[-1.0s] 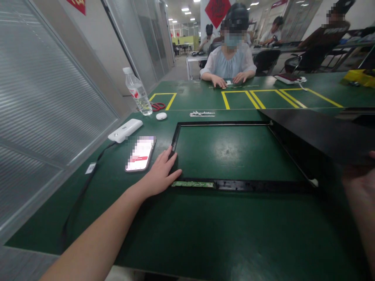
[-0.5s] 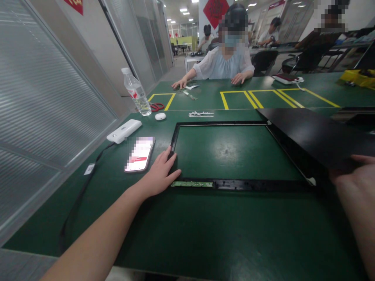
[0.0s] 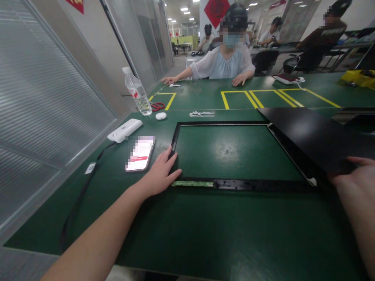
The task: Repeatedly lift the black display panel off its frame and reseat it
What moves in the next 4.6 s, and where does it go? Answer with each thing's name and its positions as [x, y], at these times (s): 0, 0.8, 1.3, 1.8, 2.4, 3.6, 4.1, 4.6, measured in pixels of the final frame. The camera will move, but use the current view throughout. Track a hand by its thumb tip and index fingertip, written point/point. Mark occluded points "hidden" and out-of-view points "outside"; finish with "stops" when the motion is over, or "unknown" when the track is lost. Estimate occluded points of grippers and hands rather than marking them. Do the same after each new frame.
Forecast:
black display panel: [326, 138] [325, 137] [326, 138] [327, 139] [326, 139] hidden [241, 152] [219, 147]

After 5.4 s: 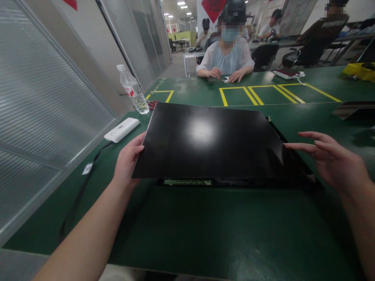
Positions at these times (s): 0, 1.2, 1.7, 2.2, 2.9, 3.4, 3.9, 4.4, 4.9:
black display panel: [212, 140] [223, 143] [224, 145] stops
left hand: [146, 146]/[154, 133] [168, 150]/[168, 142] [168, 152]/[169, 141] [168, 153]/[170, 141] [171, 152]/[172, 143] [170, 152]/[172, 142] [172, 152]/[173, 143] stops
right hand: [311, 143]/[301, 135] [306, 141]/[302, 141] [299, 143]/[296, 144] [295, 144]/[293, 146] [291, 147]/[292, 148] [289, 148]/[289, 150] [286, 151]/[288, 152] [285, 153]/[288, 153] [287, 154]/[288, 154]

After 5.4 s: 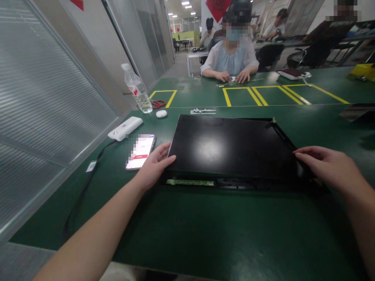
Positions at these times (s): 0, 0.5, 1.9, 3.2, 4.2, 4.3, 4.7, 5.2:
left hand: [178, 156]/[177, 144] [177, 159]/[176, 148] [177, 161]/[177, 152] [177, 162]/[177, 151] [178, 174]/[185, 166] [178, 174]/[185, 167] [178, 176]/[185, 170] [178, 167]/[181, 158]

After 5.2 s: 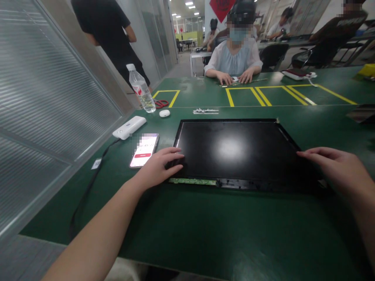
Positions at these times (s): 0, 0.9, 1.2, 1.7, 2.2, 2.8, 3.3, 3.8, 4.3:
left hand: [181, 166]/[184, 157] [174, 156]/[181, 152] [175, 151]/[176, 143] [175, 152]/[175, 144] [179, 156]/[170, 142] [181, 156]/[181, 148] [175, 151]/[183, 148] [180, 157]/[182, 144] [181, 155]/[181, 145]
right hand: [300, 154]/[303, 157] [292, 160]/[293, 156] stops

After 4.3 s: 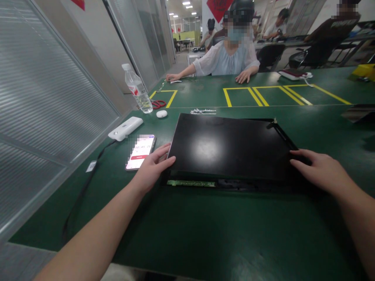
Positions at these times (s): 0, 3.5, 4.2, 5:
black display panel: [229, 145] [338, 138] stops
left hand: [177, 157]/[178, 146] [189, 184]/[194, 168] stops
right hand: [291, 159]/[290, 155] outside outside outside

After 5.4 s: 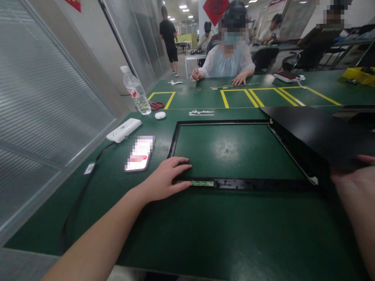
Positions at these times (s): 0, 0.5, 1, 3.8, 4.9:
black display panel: [328, 137] [327, 136] [328, 137] [235, 145] [224, 143]
left hand: [189, 184]/[194, 168] [189, 184]/[193, 168] [189, 184]/[194, 168] [151, 148]/[160, 134] [165, 152]/[170, 140]
right hand: [362, 156]/[366, 156] [363, 159]/[369, 158] [361, 155]/[366, 156] [317, 148]/[305, 142] [311, 146]/[301, 145]

